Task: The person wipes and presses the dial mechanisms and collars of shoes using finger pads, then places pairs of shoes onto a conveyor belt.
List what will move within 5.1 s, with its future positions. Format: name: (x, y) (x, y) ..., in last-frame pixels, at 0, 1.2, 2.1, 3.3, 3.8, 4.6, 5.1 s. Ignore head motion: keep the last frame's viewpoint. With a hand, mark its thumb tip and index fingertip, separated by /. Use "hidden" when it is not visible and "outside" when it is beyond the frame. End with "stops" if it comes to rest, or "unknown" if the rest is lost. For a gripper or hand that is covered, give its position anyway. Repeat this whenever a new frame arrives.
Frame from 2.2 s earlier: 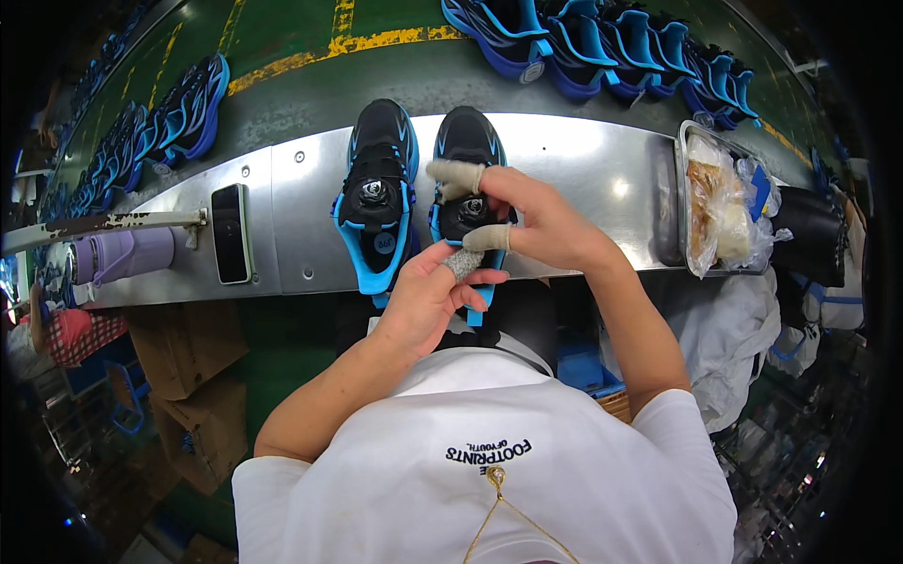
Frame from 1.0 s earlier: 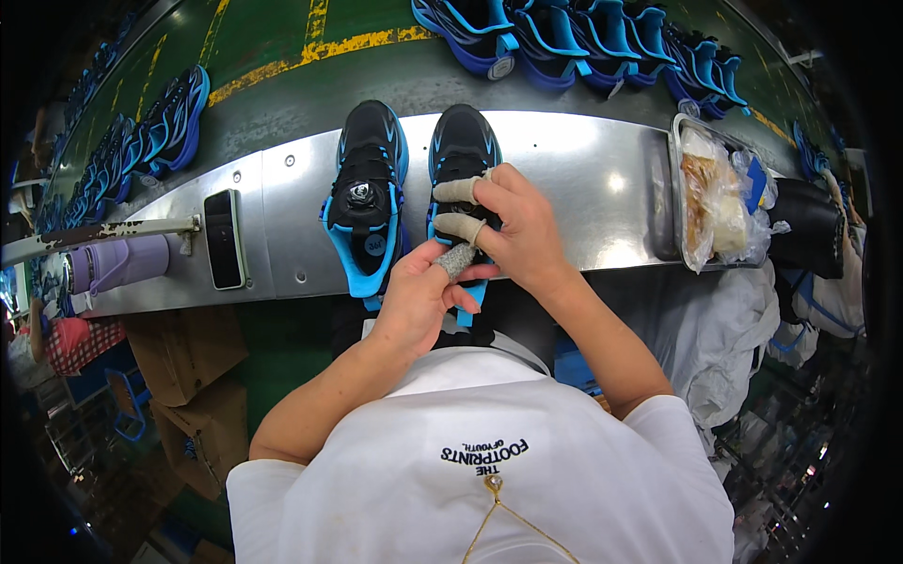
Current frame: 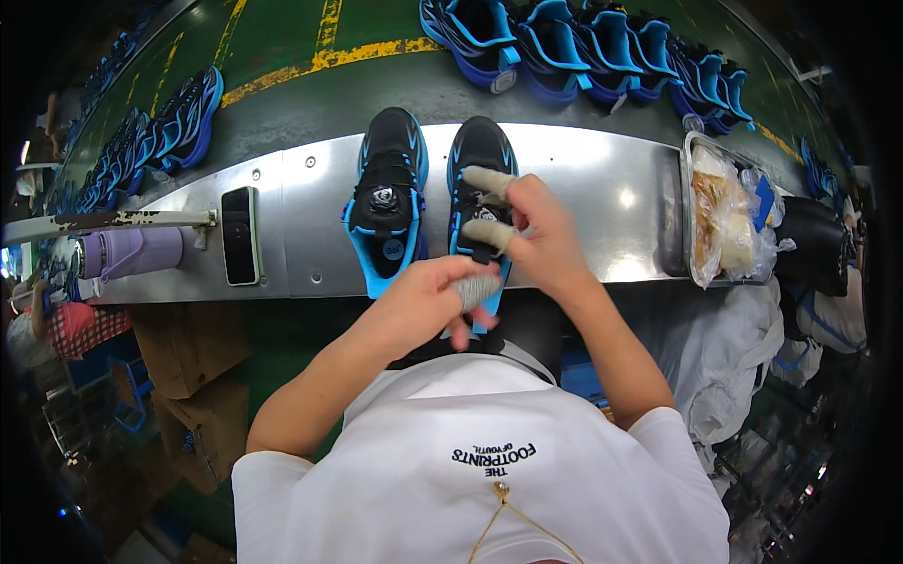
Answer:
black and blue sneaker: (385, 200) (400, 203) (399, 198) (292, 85) (242, 47) stops
black and blue sneaker: (481, 209) (476, 213) (477, 218) (360, 98) (308, 67) stops
black and blue sneaker: (473, 39) (473, 39) (473, 39) (473, 39) (418, 36) (443, 224) (456, 202)
black and blue sneaker: (549, 54) (549, 54) (549, 54) (549, 54) (494, 59) (517, 228) (524, 203)
left hand: (479, 275)/(488, 267) (417, 215)/(411, 170) (380, 213)/(381, 194) (328, 103)/(330, 104) (467, 91)/(464, 74) (439, 208)/(455, 171) (452, 244)/(477, 220)
right hand: (477, 229)/(476, 178) (479, 187)/(466, 165) (436, 188)/(415, 159) (538, 104)/(537, 83) (534, 105)/(533, 98) (525, 191)/(516, 152) (538, 257)/(519, 224)

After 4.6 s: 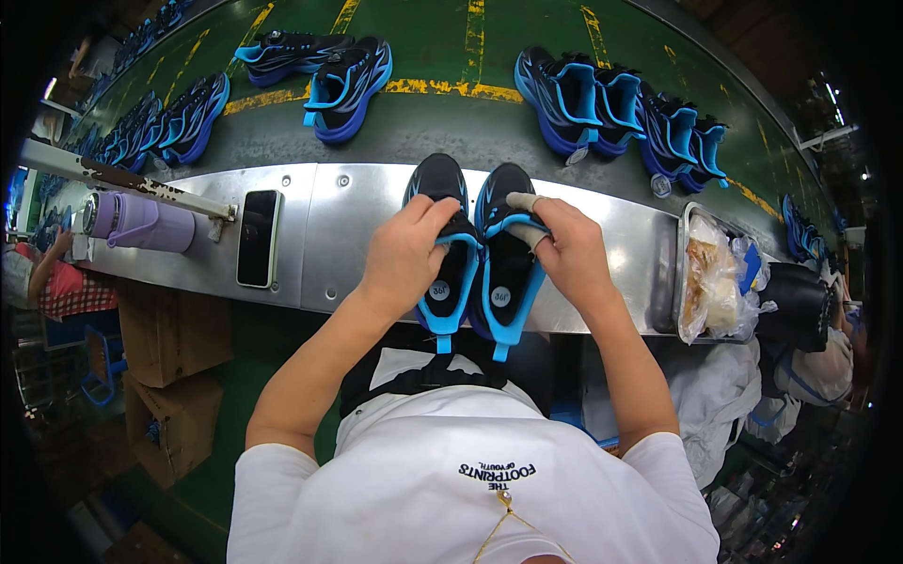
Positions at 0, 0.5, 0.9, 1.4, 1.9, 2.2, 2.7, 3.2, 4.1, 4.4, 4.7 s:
black and blue sneaker: (440, 247) (452, 237) (446, 239) (439, 249) (450, 251) (460, 255) (466, 246) (467, 249) (489, 242) stops
black and blue sneaker: (509, 254) (515, 246) (511, 256) (507, 266) (520, 264) (524, 272) (527, 261) (533, 264) stops
left hand: (436, 244)/(456, 209) (443, 280)/(470, 260) (461, 271)/(474, 239) (471, 266)/(487, 250) (480, 262)/(494, 232) (480, 266)/(498, 240) (452, 264)/(485, 227) (454, 263)/(479, 226) (525, 309)/(539, 299) stops
right hand: (520, 236)/(515, 198) (526, 302)/(510, 267) (496, 312)/(508, 255) (539, 287)/(519, 261) (546, 280)/(538, 246) (545, 293)/(537, 253) (530, 279)/(526, 245) (529, 289)/(522, 247) (536, 288)/(530, 250) stops

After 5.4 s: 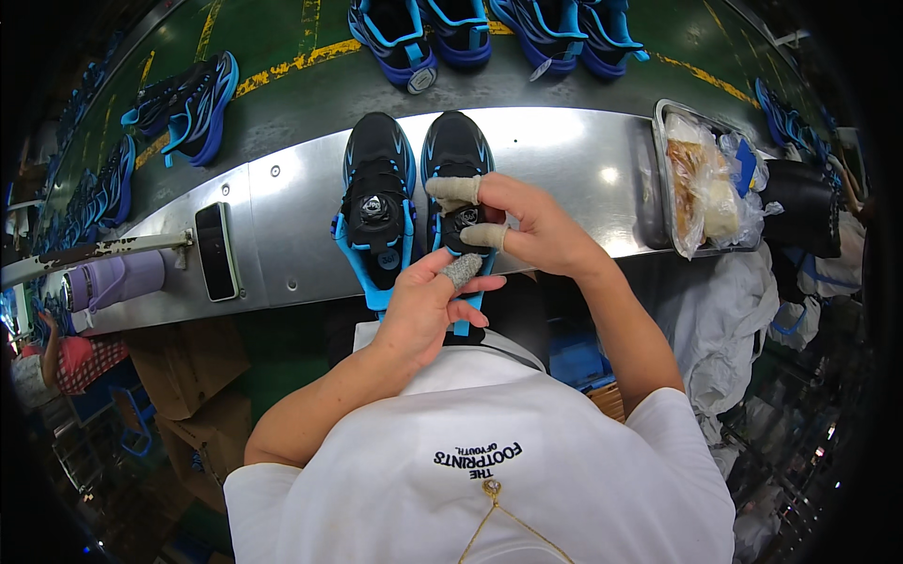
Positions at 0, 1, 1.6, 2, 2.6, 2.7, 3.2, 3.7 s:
black and blue sneaker: (375, 207) (375, 207) (401, 205) (405, 204) (407, 203) stops
black and blue sneaker: (457, 210) (466, 206) (479, 212) stops
left hand: (466, 264)/(483, 253) (484, 266)/(495, 264) (395, 219)/(405, 180) (411, 223)/(422, 181) (414, 223)/(419, 178) (412, 219)/(418, 175) (419, 214)/(423, 187) (395, 193)/(396, 187)
right hand: (468, 239)/(443, 187) (466, 228)/(460, 183) (430, 140)/(421, 120) (413, 134)/(404, 114) (414, 136)/(404, 119) (416, 137)/(406, 118) (419, 141)/(408, 119) (428, 217)/(410, 163)

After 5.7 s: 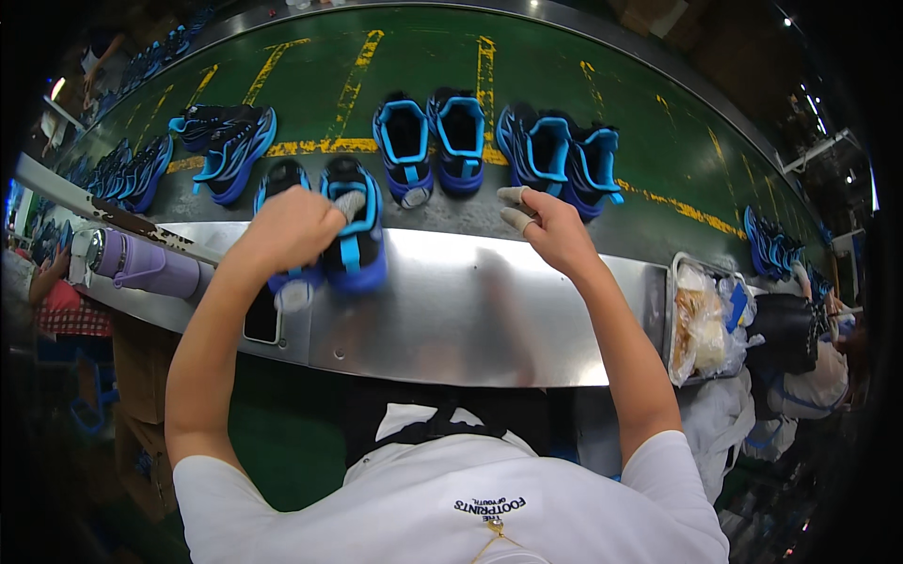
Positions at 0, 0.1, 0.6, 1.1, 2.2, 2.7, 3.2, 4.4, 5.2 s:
black and blue sneaker: (286, 226) (291, 137) (295, 146) stops
black and blue sneaker: (351, 223) (356, 145) (344, 148) stops
black and blue sneaker: (404, 147) (404, 147) (434, 189) (457, 328) (466, 344) (473, 353) (485, 356) (503, 350) (504, 342)
black and blue sneaker: (457, 140) (457, 140) (524, 166) (524, 324) (527, 330) (534, 340) (544, 340) (559, 337) (562, 330)
left hand: (352, 186)/(320, 220) (351, 158)/(335, 162) (466, 223)/(446, 220) (450, 415)/(448, 381) (471, 395)/(490, 359) (484, 366)/(496, 341) (484, 367)/(500, 348) (502, 368)/(512, 329) (565, 377)/(573, 366)
right hand: (503, 213)/(504, 190) (478, 197)/(486, 162) (560, 199)/(567, 190) (523, 413)/(523, 387) (521, 380)/(516, 364) (520, 374)/(522, 329) (547, 359)/(535, 335) (564, 351)/(557, 319) (568, 350)/(561, 311)

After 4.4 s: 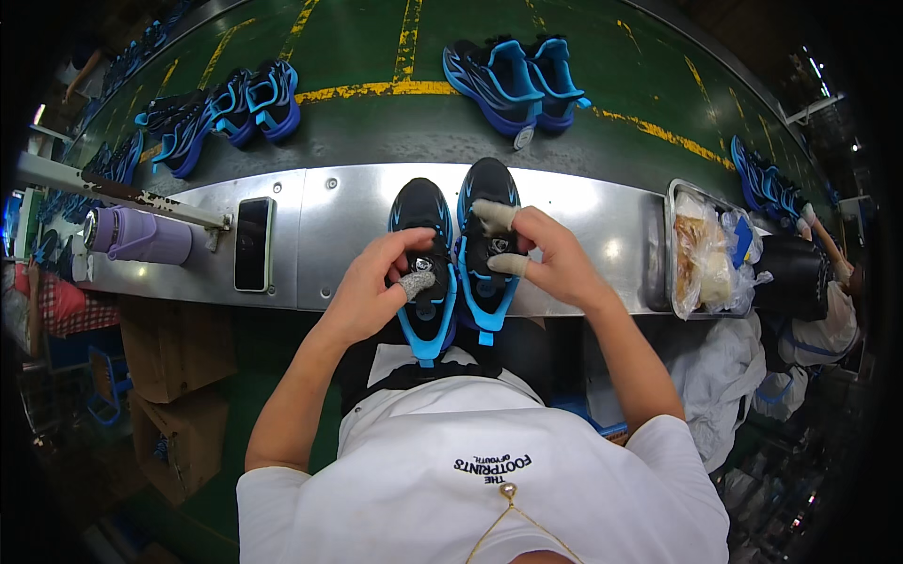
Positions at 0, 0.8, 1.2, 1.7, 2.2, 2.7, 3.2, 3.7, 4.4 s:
left hand: (427, 286)/(434, 242) (502, 293)/(516, 283) (498, 288)/(513, 281) (498, 286)/(513, 279) (448, 287)/(453, 242) (440, 285)/(447, 245) (438, 289)/(450, 255) (436, 289)/(439, 262) (424, 313)/(442, 311)
right hand: (496, 262)/(480, 226) (504, 264)/(487, 218) (506, 270)/(491, 227) (501, 265)/(492, 222) (541, 224)/(533, 202) (537, 228)/(522, 210) (513, 231)/(499, 213) (478, 236)/(463, 218) (437, 292)/(412, 267)

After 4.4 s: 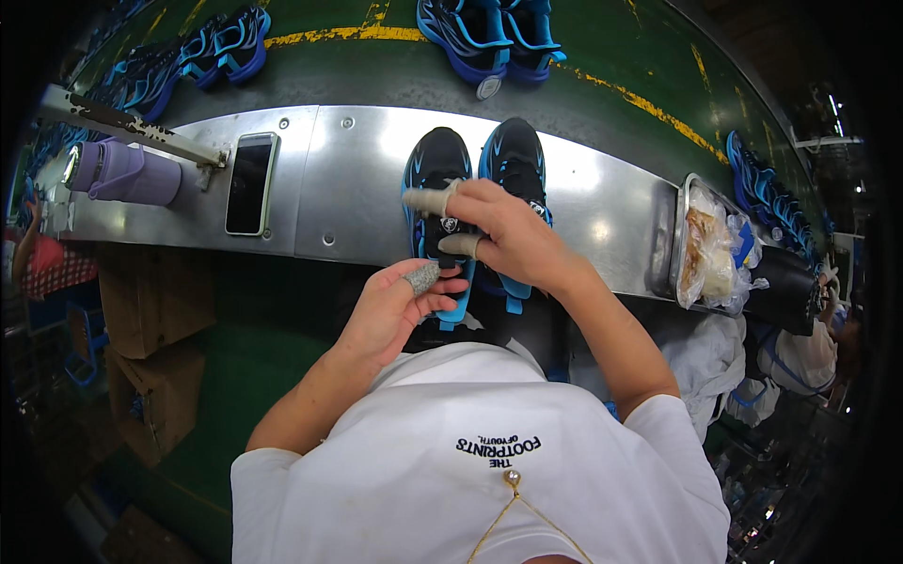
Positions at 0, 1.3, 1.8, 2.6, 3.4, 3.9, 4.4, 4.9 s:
black and blue sneaker: (439, 223) (303, 32) stops
black and blue sneaker: (467, 39) (440, 13) (447, 168) (458, 198) (473, 203) stops
black and blue sneaker: (531, 41) (510, 23) (518, 181) (531, 212) (545, 222) (546, 221) (556, 229) (558, 231)
left hand: (429, 266)/(449, 266) (506, 52)/(504, 20) (495, 255)/(501, 234) (467, 237)/(503, 211) (470, 236)/(510, 214) (478, 247)/(515, 203) (487, 218)/(504, 202) (490, 225)/(513, 199)
right hand: (448, 243)/(425, 212) (556, 201)/(549, 185) (546, 202)/(559, 136) (542, 238)/(537, 190) (573, 253)/(560, 215) (533, 267)/(532, 229) (559, 237)/(553, 209) (549, 233)/(547, 200)

